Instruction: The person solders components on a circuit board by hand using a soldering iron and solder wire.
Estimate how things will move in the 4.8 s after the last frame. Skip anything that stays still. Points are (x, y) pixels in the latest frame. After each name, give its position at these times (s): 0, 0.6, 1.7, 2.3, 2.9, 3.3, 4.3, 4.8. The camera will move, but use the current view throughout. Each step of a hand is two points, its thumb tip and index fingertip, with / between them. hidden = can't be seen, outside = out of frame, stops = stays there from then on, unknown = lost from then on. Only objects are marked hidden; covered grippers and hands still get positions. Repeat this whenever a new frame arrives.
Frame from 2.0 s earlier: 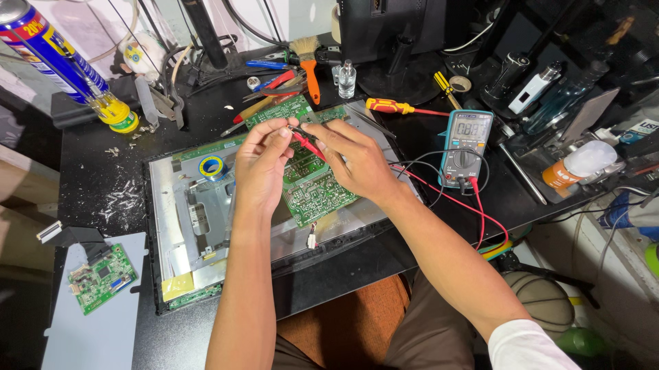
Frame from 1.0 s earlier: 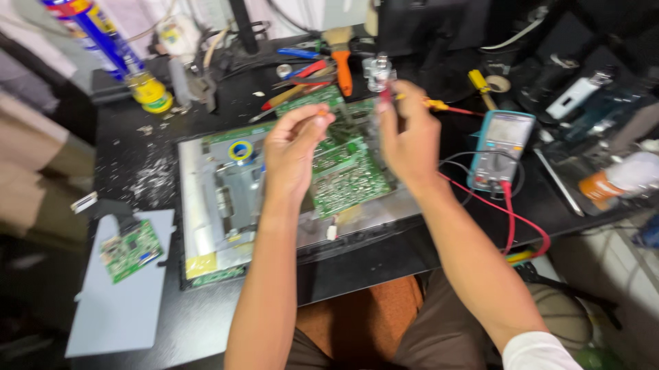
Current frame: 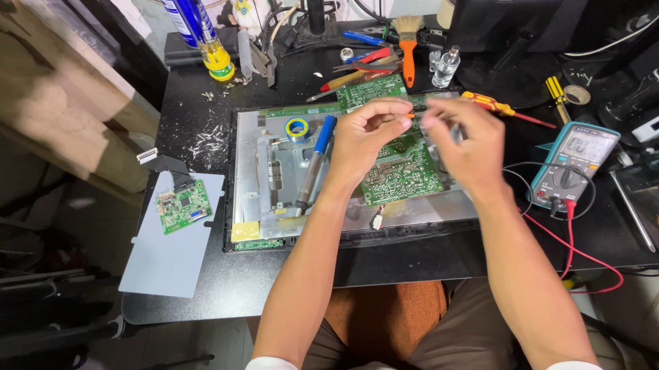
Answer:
large green and tan circuit board: (391, 142) (391, 142) (391, 142) (392, 137) (396, 128) (416, 97) (437, 90) (436, 88)
left hand: (407, 125)/(407, 108) (409, 126)/(410, 114) (395, 116)/(401, 107) (386, 135)/(375, 98) (377, 131)/(357, 93) (388, 116)/(379, 86) (409, 153)/(393, 75) (407, 147)/(391, 72)
right hand: (428, 119)/(430, 103) (420, 125)/(424, 115) (423, 117)/(427, 108) (428, 116)/(430, 109) (435, 108)/(433, 104) (466, 94)/(464, 86) (497, 88)/(497, 79) (489, 89)/(486, 82)

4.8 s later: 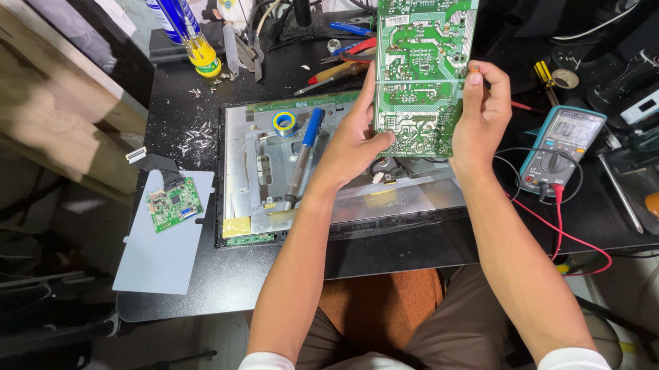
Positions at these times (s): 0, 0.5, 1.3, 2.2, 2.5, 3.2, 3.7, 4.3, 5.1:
large green and tan circuit board: (421, 76) (418, 74) (396, 63) (394, 66) (396, 66) (403, 66) (402, 66) (401, 69) (410, 69)
left hand: (394, 138)/(375, 62) (389, 114)/(372, 65) (375, 100)/(354, 70) (364, 96)/(357, 73) (366, 97)/(358, 73) (370, 99)/(362, 70) (368, 97)/(360, 69) (375, 97)/(357, 64) (372, 100)/(362, 65)
right hand: (475, 76)/(472, 68) (469, 78)/(466, 70) (451, 84)/(447, 77) (452, 85)/(451, 79) (455, 84)/(455, 77) (464, 85)/(466, 75) (462, 96)/(467, 86) (454, 108)/(464, 92) (470, 95)/(476, 85)

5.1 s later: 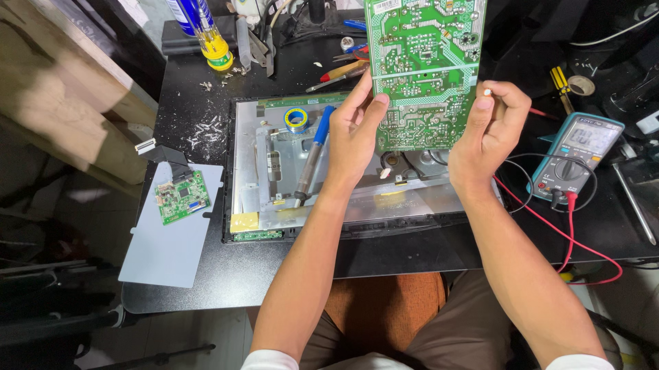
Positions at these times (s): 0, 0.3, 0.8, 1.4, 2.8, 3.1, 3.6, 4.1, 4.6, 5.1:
large green and tan circuit board: (424, 70) (426, 69) (424, 70) (395, 71) (337, 70) (339, 71) (338, 74) (333, 76) (329, 79) (323, 82)
small orange capacitor: (487, 91) (491, 88) (477, 92) (459, 98) (385, 106) (388, 105) (381, 108) (366, 123) (351, 134) (352, 128)
left hand: (385, 100)/(376, 64) (389, 102)/(381, 66) (393, 107)/(384, 69) (397, 99)/(379, 68) (283, 76)/(360, 41) (283, 77)/(359, 47) (290, 78)/(360, 53) (291, 78)/(359, 56) (291, 81)/(348, 58) (286, 85)/(339, 62)
right hand: (485, 98)/(491, 88) (488, 96)/(492, 87) (488, 89)/(490, 79) (460, 104)/(457, 100) (390, 112)/(394, 99) (394, 112)/(396, 97) (384, 114)/(387, 97) (369, 124)/(374, 112) (354, 141)/(358, 126) (363, 133)/(356, 122)

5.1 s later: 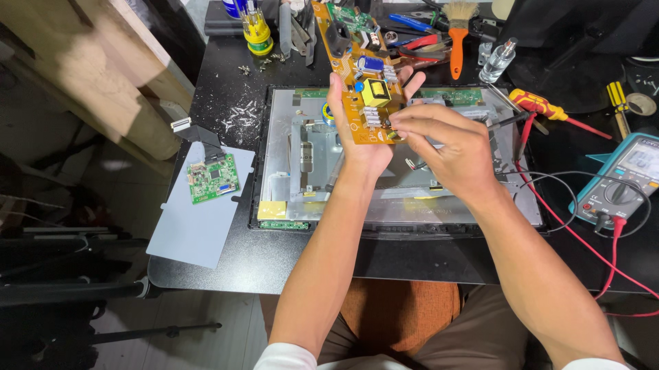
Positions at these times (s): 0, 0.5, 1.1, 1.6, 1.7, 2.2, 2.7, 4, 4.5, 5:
large green and tan circuit board: (364, 76) (368, 72) (387, 76) (371, 72) (367, 71) (357, 73) (355, 72) (347, 75) stops
small orange capacitor: (392, 126) (395, 125) (402, 136) (395, 132) (391, 135) (390, 130) (389, 129) (394, 118) (395, 118) (400, 119)
left hand: (327, 77)/(383, 56) (327, 72)/(389, 46) (327, 71)/(417, 46) (334, 71)/(395, 52) (333, 74)/(388, 56) (330, 75)/(376, 62) (328, 76)/(373, 62) (326, 77)/(370, 64) stops
right hand: (403, 133)/(397, 121) (405, 126)/(404, 119) (405, 136)/(410, 127) (403, 135)/(404, 121) (401, 135)/(403, 126) (400, 132)/(400, 123) (399, 133)/(399, 123) (390, 136)/(401, 111) (395, 132)/(410, 110) (399, 129)/(423, 122)

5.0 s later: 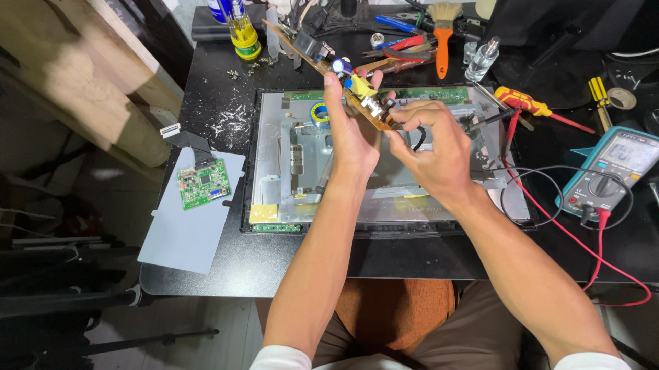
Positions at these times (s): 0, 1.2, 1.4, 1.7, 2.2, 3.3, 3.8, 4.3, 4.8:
large green and tan circuit board: (335, 78) (339, 69) (356, 63) (401, 67) (406, 85) (413, 110) (415, 114) (414, 109) (414, 109)
left hand: (324, 80)/(356, 69) (362, 80)/(332, 67) (382, 83)/(336, 63) (390, 85)/(359, 51) (386, 92)/(368, 70) (395, 118)/(378, 101) (390, 118)/(368, 96) (316, 132)/(317, 121) (332, 174)/(336, 163)
right hand: (389, 130)/(411, 122) (404, 123)/(427, 91) (423, 114)/(431, 79) (447, 109)/(444, 78) (452, 112)/(444, 97) (444, 126)/(453, 133) (443, 124)/(454, 133) (415, 118)/(416, 119) (400, 130)/(394, 133)

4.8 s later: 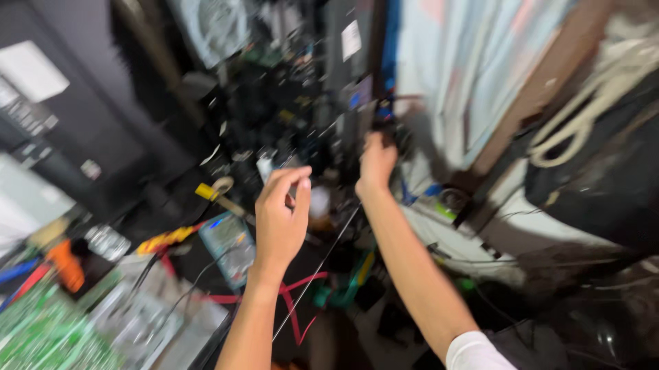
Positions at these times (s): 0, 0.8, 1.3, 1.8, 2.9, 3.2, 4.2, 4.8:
blue-handled soldering iron: hidden (342, 136) (312, 111) (405, 95) (432, 85) (424, 83) stops
yellow and blue solder wire spool: (292, 122) (292, 122) (292, 122) hidden (294, 105) (288, 105) hidden (291, 107)
left hand: (306, 180)/(308, 169) (267, 206)/(269, 197) (227, 189)/(225, 180) (279, 134)/(281, 117) (307, 116)/(295, 83) (303, 118)/(290, 87) unknown
right hand: (373, 132)/(368, 135) (331, 127)/(332, 117) (311, 125)/(320, 117) (399, 94)/(412, 87) (436, 82)/(445, 78) (428, 78)/(437, 75) stops

